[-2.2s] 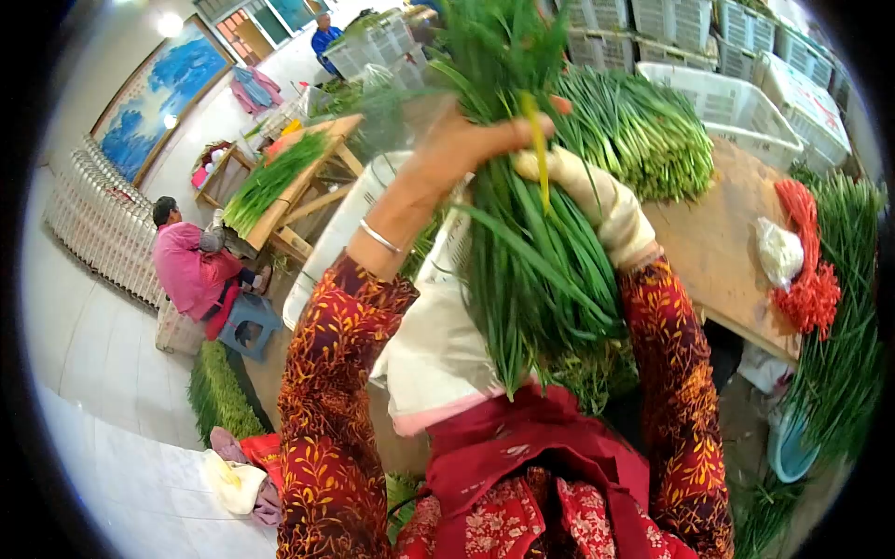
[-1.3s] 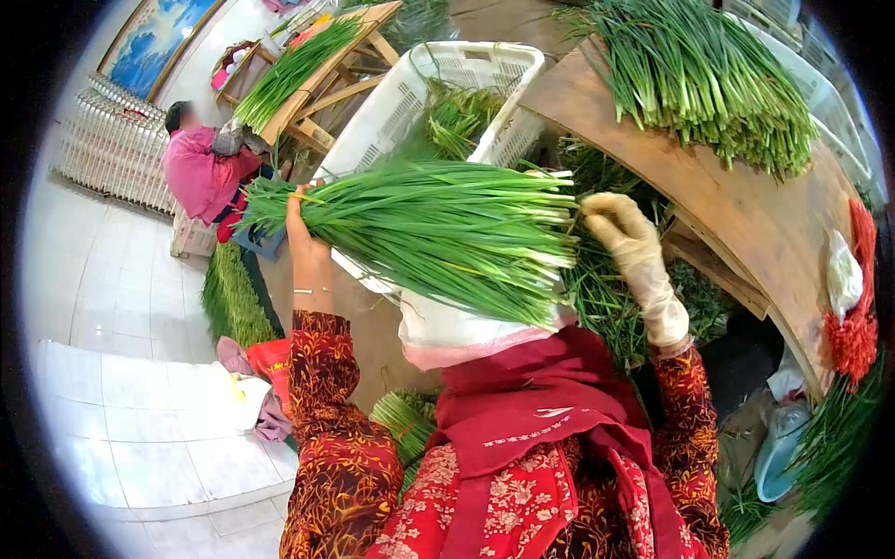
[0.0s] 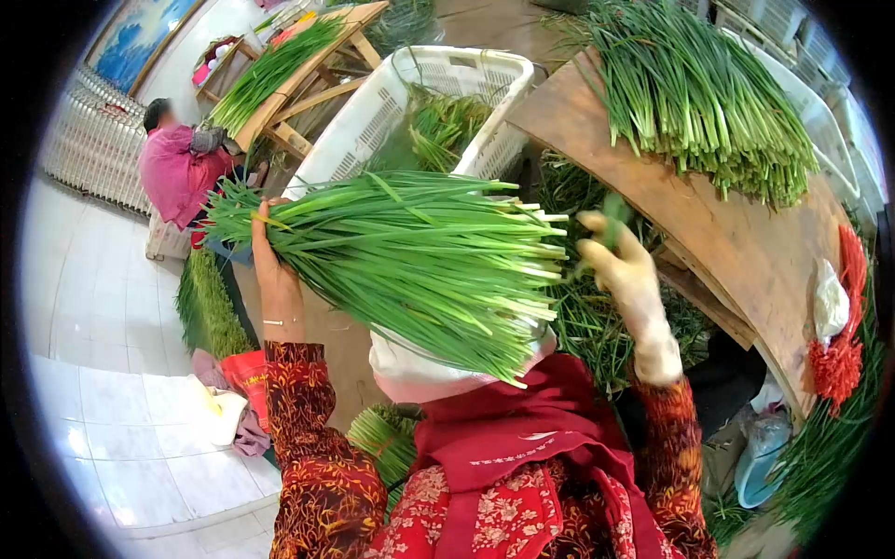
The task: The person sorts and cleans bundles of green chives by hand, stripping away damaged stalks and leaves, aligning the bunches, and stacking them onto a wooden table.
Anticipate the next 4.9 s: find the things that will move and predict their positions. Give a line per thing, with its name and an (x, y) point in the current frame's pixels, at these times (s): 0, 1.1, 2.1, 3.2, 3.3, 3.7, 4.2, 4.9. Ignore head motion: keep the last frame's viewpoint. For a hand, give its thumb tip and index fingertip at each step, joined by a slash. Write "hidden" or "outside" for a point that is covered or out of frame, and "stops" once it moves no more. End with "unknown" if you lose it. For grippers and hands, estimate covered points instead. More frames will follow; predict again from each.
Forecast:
left hand: (263, 205)/(273, 203) (251, 213)/(258, 202) (266, 218)/(280, 216) (266, 215)/(280, 214) (266, 218)/(281, 216) (267, 237)/(281, 229) (274, 242)/(278, 227) (269, 239)/(282, 234)
right hand: (585, 247)/(586, 222) (534, 244)/(525, 257) (562, 238)/(551, 248) (524, 268)/(516, 257) (529, 268)/(521, 261) (602, 271)/(589, 273) (531, 254)/(529, 264) (524, 247)/(517, 251)

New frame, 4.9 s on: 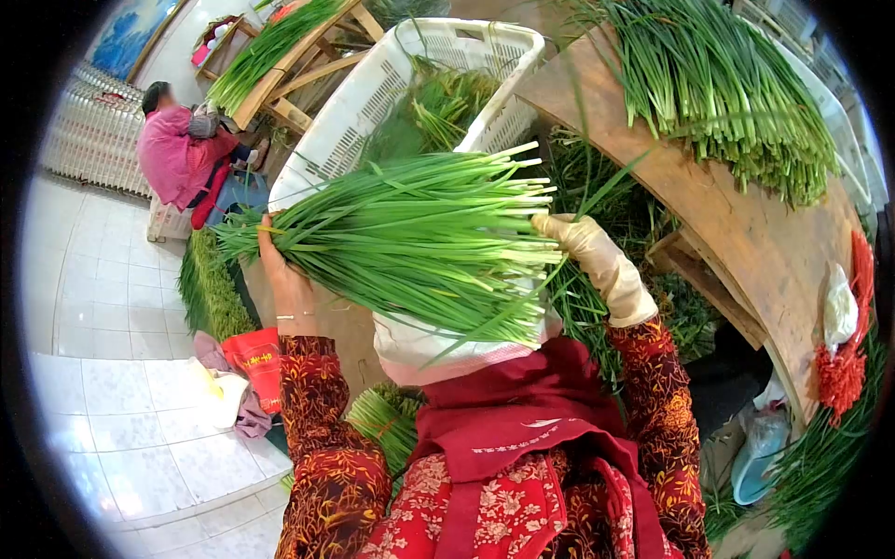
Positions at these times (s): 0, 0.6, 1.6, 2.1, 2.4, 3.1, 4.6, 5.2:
left hand: (265, 220)/(278, 214) (275, 238)/(274, 226) (269, 231)/(289, 217) (274, 240)/(288, 226) (272, 242)/(286, 228) (262, 237)/(279, 222) (267, 240)/(285, 227) (260, 228)/(279, 213)
right hand: (534, 230)/(526, 233) (626, 264)/(617, 266) (529, 260)/(520, 252) (622, 248)/(600, 246) (526, 225)/(512, 214) (536, 229)/(525, 253) (566, 254)/(557, 250) (546, 231)/(536, 249)

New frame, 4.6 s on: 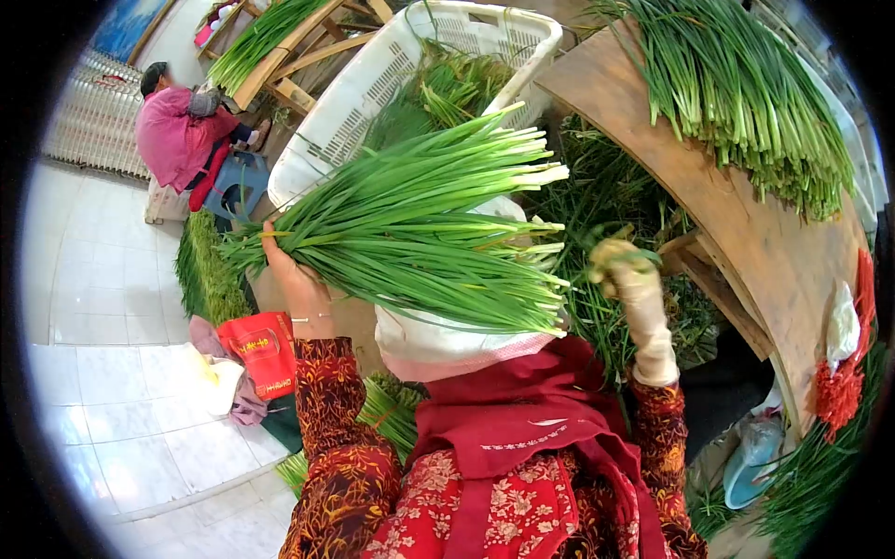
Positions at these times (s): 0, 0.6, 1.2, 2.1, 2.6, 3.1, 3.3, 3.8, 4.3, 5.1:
large banded bundle of chives: (417, 224) (412, 218) (403, 217) (367, 163) (389, 16) (440, 175) (437, 220) (433, 234) (414, 230) (420, 238)
left hand: (267, 227)/(286, 213) (260, 215)/(281, 199) (251, 214)/(269, 198) (160, 144)/(187, 116) unknown
right hand: (584, 254)/(575, 249) (562, 228)/(551, 246) (658, 217)/(643, 250) (619, 228)/(599, 235) (591, 205)/(569, 173) (668, 234)/(606, 232) (641, 249)/(573, 244) (605, 255)/(590, 294) (533, 300)/(528, 284) (631, 225)/(612, 236)

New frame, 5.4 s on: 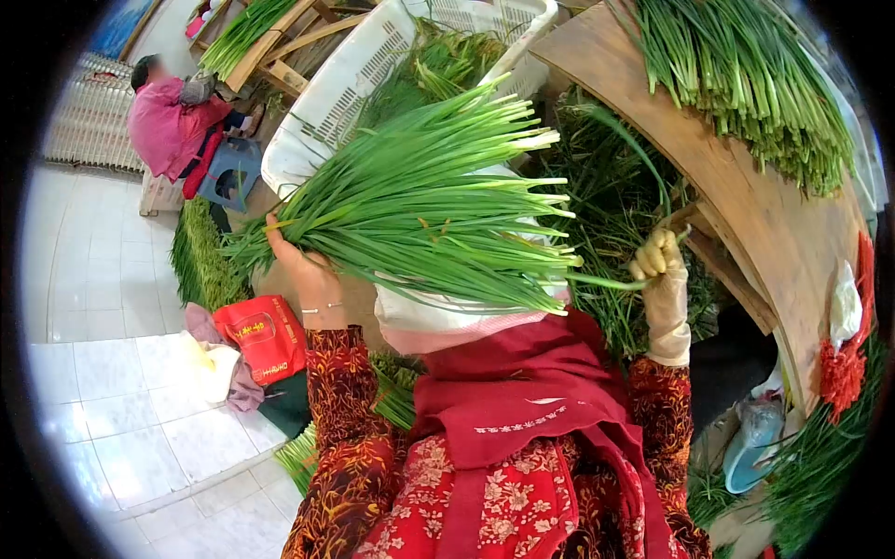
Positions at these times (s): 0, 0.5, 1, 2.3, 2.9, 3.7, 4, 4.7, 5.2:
small handful of loose chives: (654, 203) (520, 228) (648, 215) (559, 231) (562, 218) (576, 255) (662, 243) (674, 234) (531, 227)
left hand: (270, 224)/(287, 205) (268, 225)/(281, 204) (270, 221)/(291, 203) (272, 223)/(290, 206) (274, 225)/(282, 208) (288, 227)/(283, 210) (276, 226)/(297, 208) stops
right hand: (682, 241)/(668, 255) (507, 256)/(509, 235) (667, 240)/(657, 238) (525, 261)/(529, 235) (554, 229)/(544, 221) (578, 315)/(587, 299) (632, 267)/(616, 271) (670, 272)/(673, 271) (525, 276)/(544, 261)

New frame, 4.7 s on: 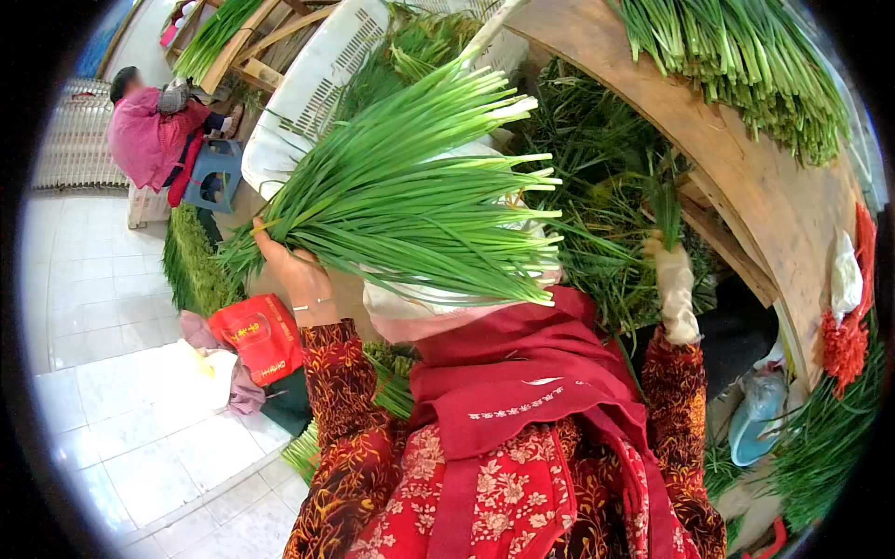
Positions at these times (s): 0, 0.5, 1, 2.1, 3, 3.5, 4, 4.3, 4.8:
large banded bundle of chives: (406, 193) (401, 193) (403, 193) (399, 194) (396, 178) outside outside hidden hidden
small handful of loose chives: (666, 207) (517, 206) (527, 206) (525, 206) (557, 219) (632, 195) (551, 209) (638, 222) (641, 242)
left hand: (257, 227)/(276, 206) (255, 228)/(276, 206) (255, 230)/(273, 209) (252, 229)/(272, 206) (220, 192)/(249, 160) unknown
right hand: (663, 246)/(667, 244) (513, 256)/(532, 239) (525, 248)/(529, 238) (520, 252)/(523, 247) (534, 268)/(532, 270) (607, 221)/(589, 226) (524, 226)/(484, 204) (620, 272)/(617, 291) (631, 268)/(616, 279)

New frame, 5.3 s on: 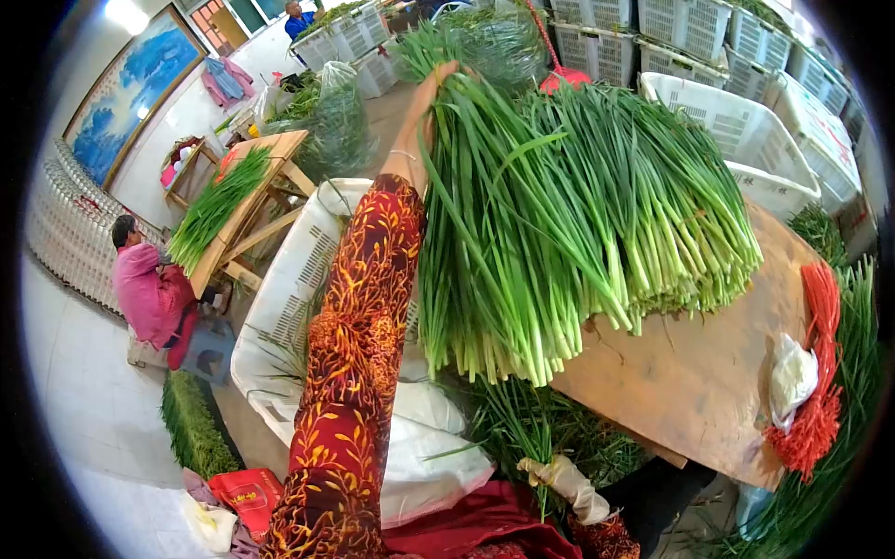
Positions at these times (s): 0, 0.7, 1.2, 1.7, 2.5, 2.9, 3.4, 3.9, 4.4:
large banded bundle of chives: (503, 224) (484, 250) (464, 264) (525, 249) (456, 311) stops
small handful of loose chives: (531, 440) (520, 434) (524, 436) (532, 437) (461, 443) (332, 400) (337, 395) (341, 408) (408, 392)
left hand: (447, 65)/(464, 76) (432, 153)/(442, 153) (434, 238)/(424, 221) (532, 230)/(493, 212) (430, 449)/(439, 430) (311, 384)/(322, 378) (328, 392)/(336, 370) (336, 403)/(346, 377) (421, 403)/(420, 378)
right hand: (523, 464)/(525, 475) (515, 462)/(511, 470) (519, 466)/(520, 482) (515, 468)/(516, 479) (462, 474)/(461, 476) (478, 456)/(471, 464) (448, 498)/(451, 488) (499, 455)/(494, 441) (511, 448)/(524, 437)

